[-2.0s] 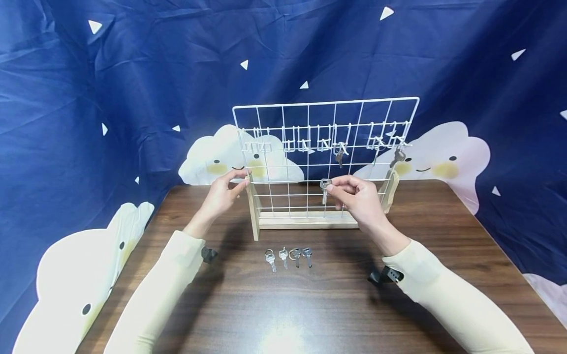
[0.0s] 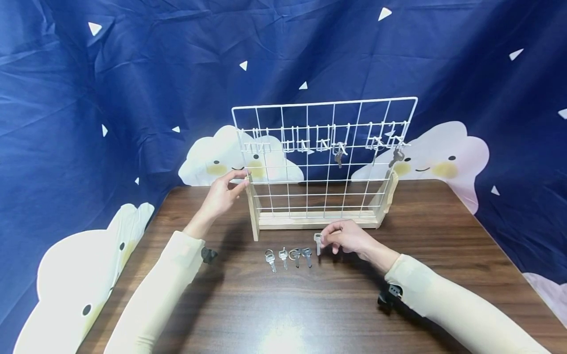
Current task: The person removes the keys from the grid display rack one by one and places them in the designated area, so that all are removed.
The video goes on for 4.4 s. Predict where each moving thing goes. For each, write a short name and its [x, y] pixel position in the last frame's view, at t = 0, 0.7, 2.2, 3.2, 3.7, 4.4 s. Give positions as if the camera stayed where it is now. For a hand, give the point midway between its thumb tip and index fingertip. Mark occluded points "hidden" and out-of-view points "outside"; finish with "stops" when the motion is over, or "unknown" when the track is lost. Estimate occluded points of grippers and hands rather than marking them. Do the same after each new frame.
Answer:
silver key on ring: [318, 243] [317, 253] stops
right hand: [328, 240] [328, 250] [331, 242] [338, 210] [341, 195] [345, 178]

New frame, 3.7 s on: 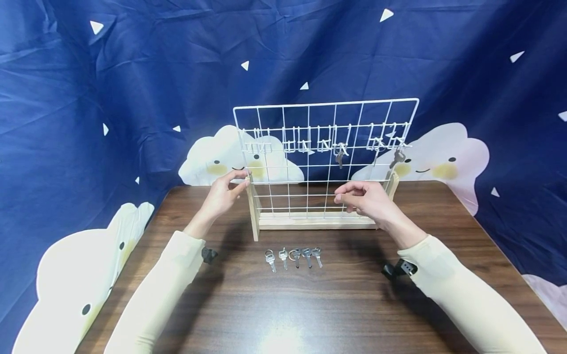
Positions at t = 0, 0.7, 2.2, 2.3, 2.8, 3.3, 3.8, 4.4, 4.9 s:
silver key on ring: [339, 158] [339, 158] [337, 159] [337, 159] [335, 162] [336, 164] [341, 169] [344, 173] [342, 179]
right hand: [342, 196] [346, 178] [345, 162] [345, 162] [344, 160] [346, 162] [351, 168] [354, 170] [352, 177]

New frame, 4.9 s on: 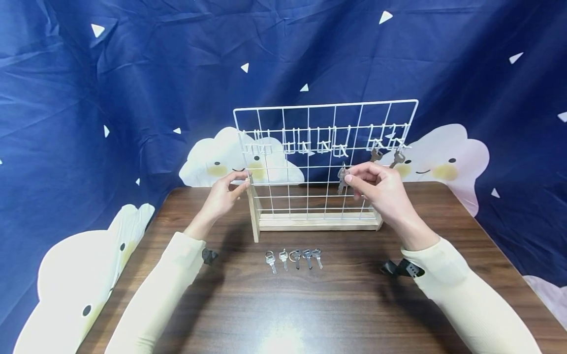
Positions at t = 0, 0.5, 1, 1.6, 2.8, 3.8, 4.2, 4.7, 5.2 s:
silver key on ring: [342, 180] [337, 190] [333, 203] [330, 213] [328, 243] [331, 254] stops
right hand: [352, 178] [347, 189] [342, 201] [340, 211] [338, 239] [341, 252] [342, 250] [342, 243] [347, 229]

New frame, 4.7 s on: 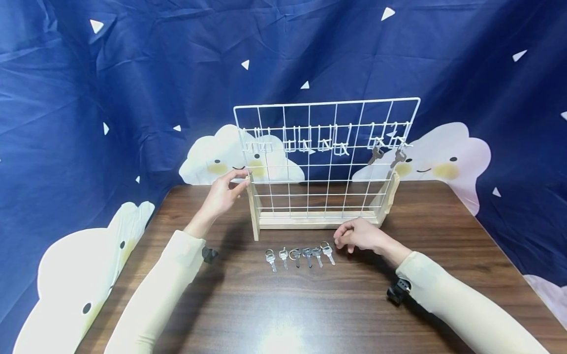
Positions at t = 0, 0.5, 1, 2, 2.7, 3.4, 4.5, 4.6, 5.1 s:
right hand: [343, 241] [347, 228] [353, 215] [367, 192] [382, 172] [385, 161] [385, 158] [386, 158] [393, 163]

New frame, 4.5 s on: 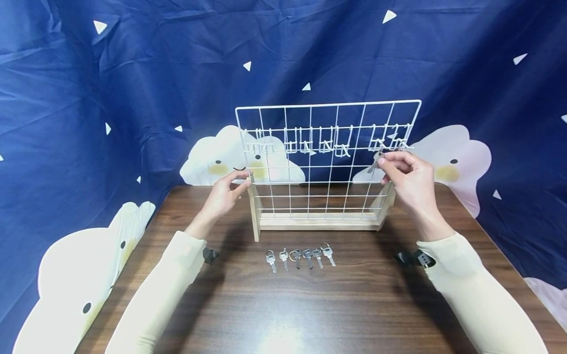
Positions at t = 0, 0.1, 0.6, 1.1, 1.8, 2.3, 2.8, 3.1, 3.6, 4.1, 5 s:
silver key on ring: [376, 161] [377, 162] [381, 166] [379, 173] [367, 191] [356, 205] [349, 216] [346, 224] [344, 235] [343, 245] [342, 251]
right hand: [385, 159] [387, 160] [394, 165] [392, 170] [376, 189] [365, 202] [357, 213] [355, 219] [354, 232] [351, 241] [351, 249]

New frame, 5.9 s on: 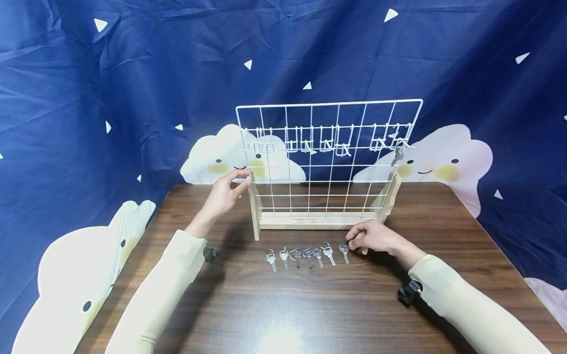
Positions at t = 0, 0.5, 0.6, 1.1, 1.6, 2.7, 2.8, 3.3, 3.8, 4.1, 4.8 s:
dark metal key on ring: [399, 155] [399, 155] [399, 155] [399, 155] [399, 155] [399, 155] [399, 155] [398, 155] [396, 158] [398, 160] [408, 163]
right hand: [355, 243] [356, 234] [357, 231] [367, 217] [379, 199] [401, 170] [403, 168] [406, 159] [407, 156] [409, 157] [420, 161]

